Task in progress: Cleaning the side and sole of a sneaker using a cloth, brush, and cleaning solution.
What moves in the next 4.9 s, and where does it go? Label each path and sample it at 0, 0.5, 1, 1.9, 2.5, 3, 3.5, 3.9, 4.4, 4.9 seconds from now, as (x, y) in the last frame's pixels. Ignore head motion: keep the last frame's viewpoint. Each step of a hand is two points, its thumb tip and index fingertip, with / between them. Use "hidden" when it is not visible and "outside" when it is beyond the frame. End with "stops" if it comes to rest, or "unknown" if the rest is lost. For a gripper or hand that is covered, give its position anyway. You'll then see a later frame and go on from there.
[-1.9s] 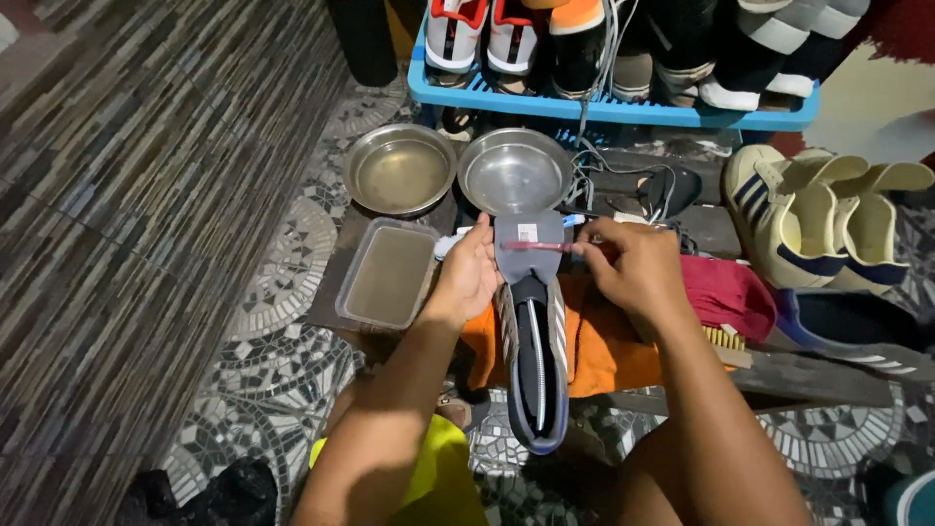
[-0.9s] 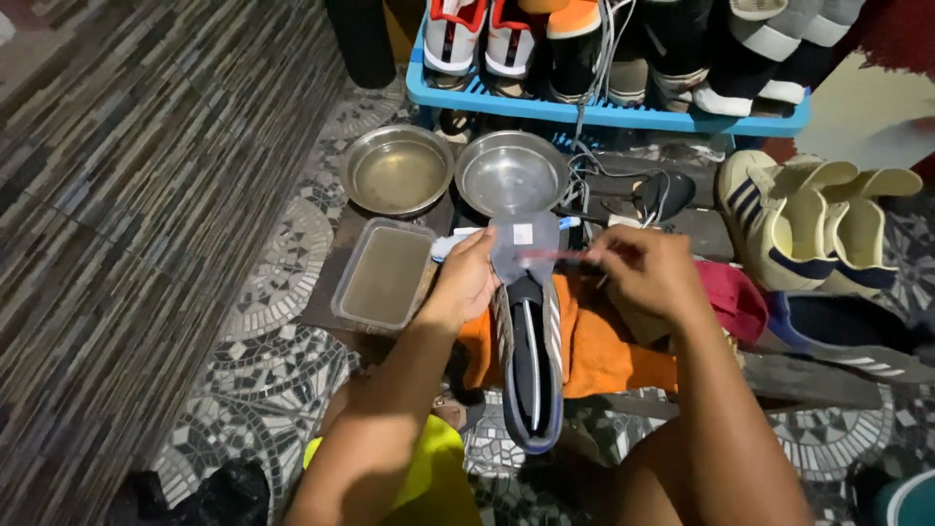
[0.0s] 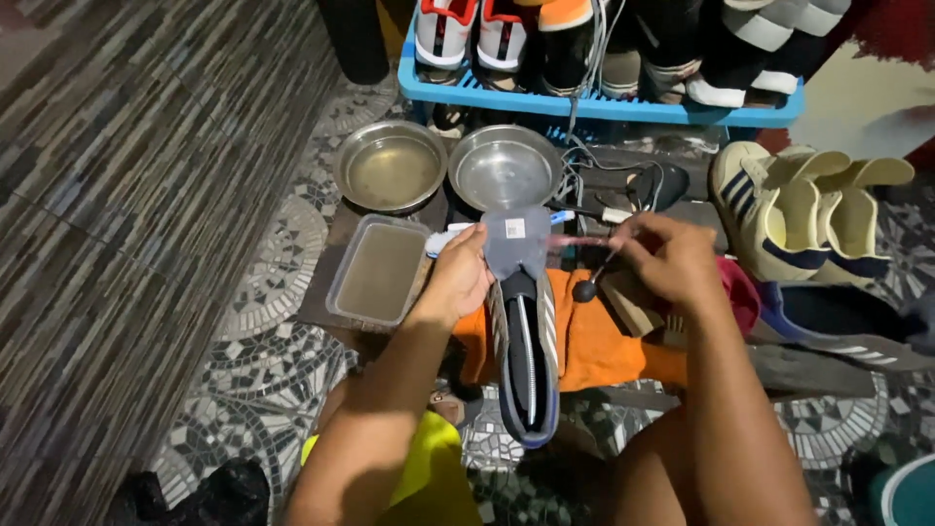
red toothbrush: (599, 243) (591, 259) (559, 245) (552, 239) (545, 234) (547, 214) (548, 222) (553, 209) (552, 227) (566, 219)
left hand: (482, 224)/(495, 220) (486, 224)/(497, 218) (490, 221)/(507, 221) (491, 219)/(508, 223) (469, 200)/(516, 220) (463, 200)/(520, 221) (460, 200)/(518, 214) (460, 199)/(519, 210) (461, 204)/(516, 209) (460, 208)/(511, 207)
right hand: (619, 250)/(619, 239) (611, 252)/(609, 241) (584, 244)/(588, 235) (579, 236)/(594, 226) (554, 226)/(563, 222) (565, 213)/(572, 207) (567, 222)/(572, 217) (570, 210)/(577, 205) (566, 235)/(570, 230) (585, 230)/(588, 223)

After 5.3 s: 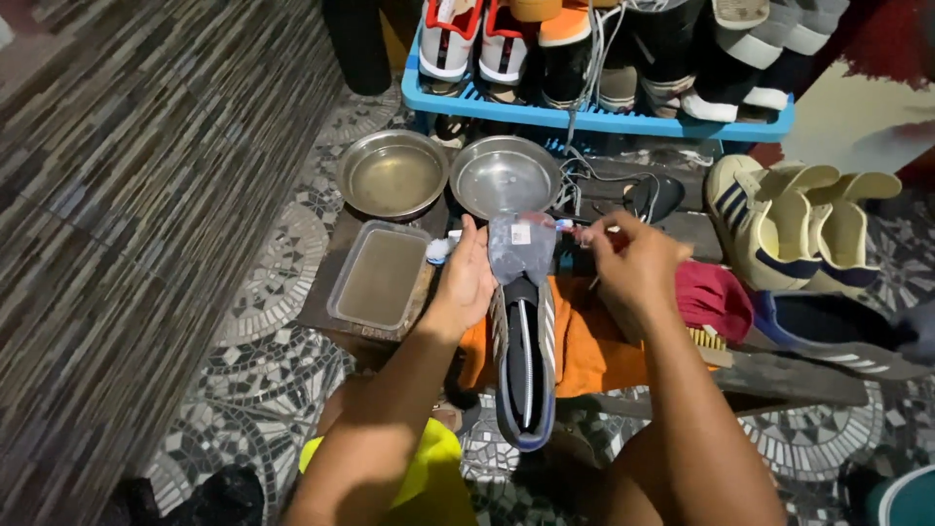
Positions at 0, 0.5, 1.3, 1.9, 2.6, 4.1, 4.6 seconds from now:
red toothbrush: (573, 229) (596, 227) (601, 233) (602, 245) (554, 250) (577, 270) (547, 270)
left hand: (466, 213)/(513, 211) (486, 216)/(511, 222) (486, 226)/(508, 229) (489, 226)/(509, 226) (489, 225)/(510, 228) (488, 224)/(509, 226) (486, 229)/(503, 232)
right hand: (591, 242)/(591, 236) (611, 235)/(613, 226) (619, 239)/(621, 229) (620, 252)/(616, 241) (570, 249)/(576, 242) (592, 262)/(598, 256) (572, 261)/(577, 252)

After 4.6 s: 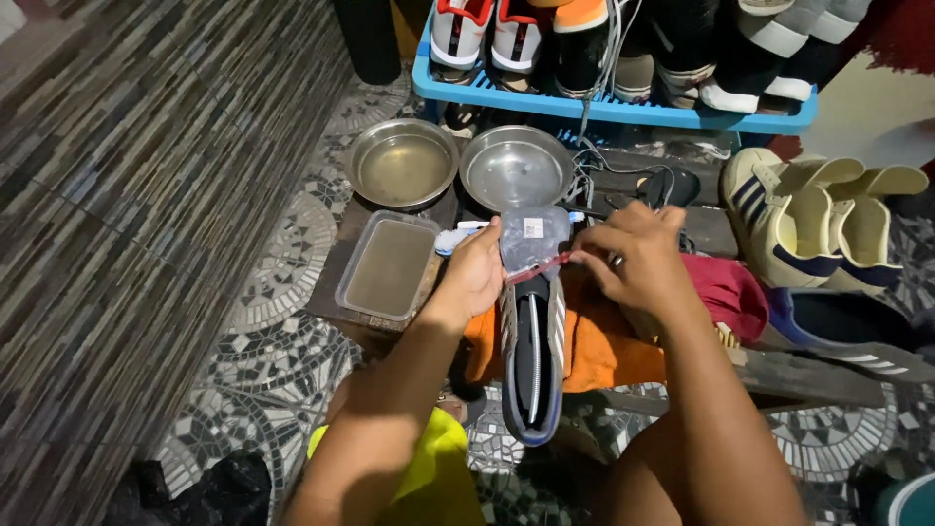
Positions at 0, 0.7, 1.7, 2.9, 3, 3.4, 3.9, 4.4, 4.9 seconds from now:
red toothbrush: (557, 262) (559, 253) (566, 217) (572, 215) (565, 223) (567, 217) (591, 210) (589, 219) (610, 216)
left hand: (495, 220)/(512, 223) (497, 219)/(516, 221) (462, 198)/(535, 211) (470, 207)/(525, 205) (470, 203)/(532, 201) (465, 203)/(530, 203) (463, 197)/(537, 208) (465, 198)/(534, 211) (481, 201)/(534, 211)
right hand: (582, 253)/(588, 244) (590, 254)/(592, 241) (582, 212)/(594, 212) (590, 226)/(593, 221) (582, 233)/(581, 228) (584, 224)/(590, 221) (607, 216)/(611, 210) (606, 222)/(612, 215) (633, 223)/(638, 214)

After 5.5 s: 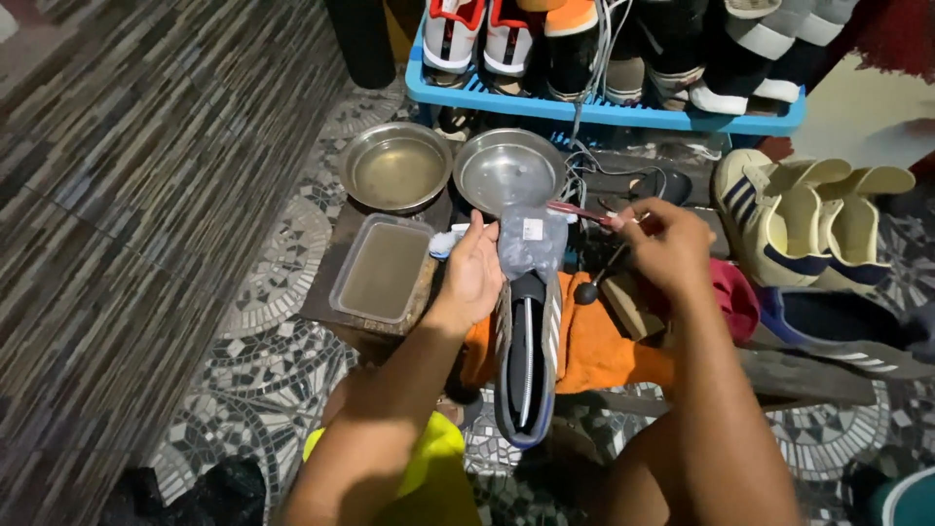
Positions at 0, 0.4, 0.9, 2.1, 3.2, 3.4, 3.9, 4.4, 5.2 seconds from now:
red toothbrush: (600, 218) (603, 225) (604, 231) (591, 267) (555, 249) (570, 261) (556, 261) (576, 263) (648, 210)
left hand: (471, 205)/(525, 211) (478, 207)/(523, 210) (490, 207)/(521, 208) (495, 219)/(516, 220) (495, 218)/(519, 223) (497, 213)/(520, 221) (488, 213)/(520, 219) (489, 216)/(521, 218) (493, 208)/(521, 210)
right hand: (617, 225)/(619, 214) (617, 233)/(618, 222) (618, 232)/(620, 222) (607, 266)/(606, 253) (568, 245)/(574, 237) (581, 259)/(587, 251) (570, 256)/(580, 250) (596, 259)/(603, 254) (674, 218)/(682, 216)

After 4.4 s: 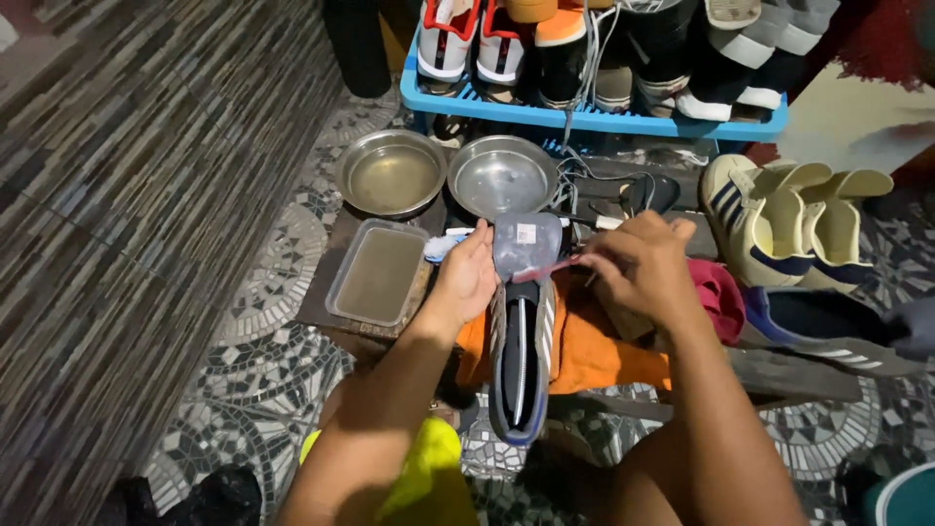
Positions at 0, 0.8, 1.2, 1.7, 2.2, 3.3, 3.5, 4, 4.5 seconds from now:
red toothbrush: (565, 263) (635, 211) (683, 218) (658, 231) stops
red cloth: (716, 298) (716, 298) (716, 298) (704, 301) (656, 269) (531, 239) (514, 267) (533, 249) (541, 270)
left hand: (481, 218)/(512, 220) (485, 210)/(513, 212) (491, 212)/(518, 215) (488, 211)/(518, 214) (484, 215)/(518, 216) (460, 215)/(528, 218) (450, 210)/(517, 221) (458, 204)/(524, 221) (495, 234)/(503, 235)
right hand: (585, 259)/(592, 254) (660, 219)/(667, 217) (697, 231)/(694, 221) (674, 316)/(671, 267) (700, 249)/(674, 205) (547, 243)/(542, 205) (531, 280)/(512, 252) (537, 264)/(528, 259) (557, 274)/(543, 278)

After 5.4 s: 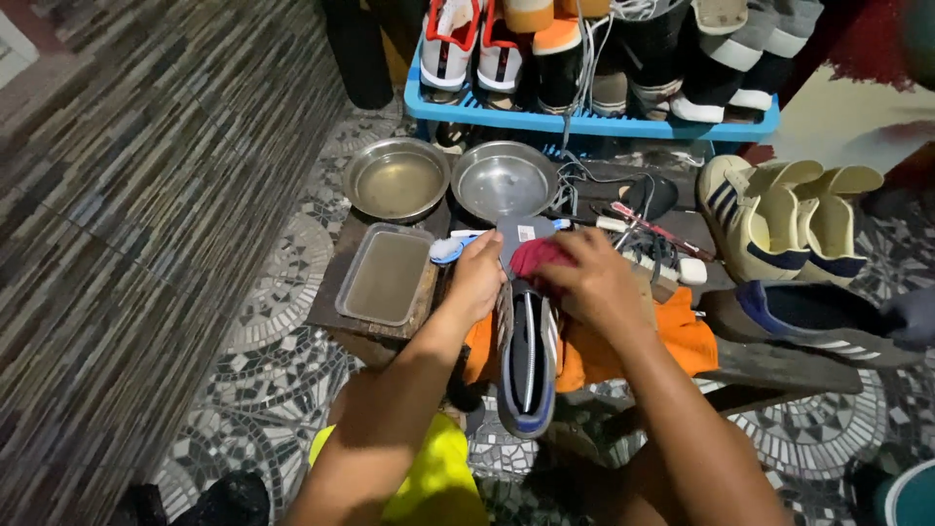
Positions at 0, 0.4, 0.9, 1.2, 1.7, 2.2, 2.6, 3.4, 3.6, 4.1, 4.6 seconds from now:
red cloth: (541, 262) (536, 267) (549, 235) (547, 223) (554, 233) (541, 239) (566, 264) (546, 242) (534, 237) (584, 252) (646, 257)
left hand: (497, 236)/(493, 232) (495, 240)/(490, 234) (481, 223)/(513, 218) (467, 226)/(514, 216) (471, 224)/(511, 212) (509, 223)/(507, 215) (483, 233)/(485, 223) (477, 228)/(502, 216) (476, 228)/(514, 213) (497, 231)/(493, 228) (522, 244)/(508, 218)
right hand: (564, 283)/(542, 269) (557, 289)/(538, 272) (562, 247)/(543, 224) (553, 227)/(540, 204) (516, 252)/(495, 237) (539, 252)/(518, 231) (584, 296)/(573, 250) (526, 262)/(508, 237) (540, 245)/(527, 216) (606, 282)/(588, 251) (644, 306)/(648, 236)

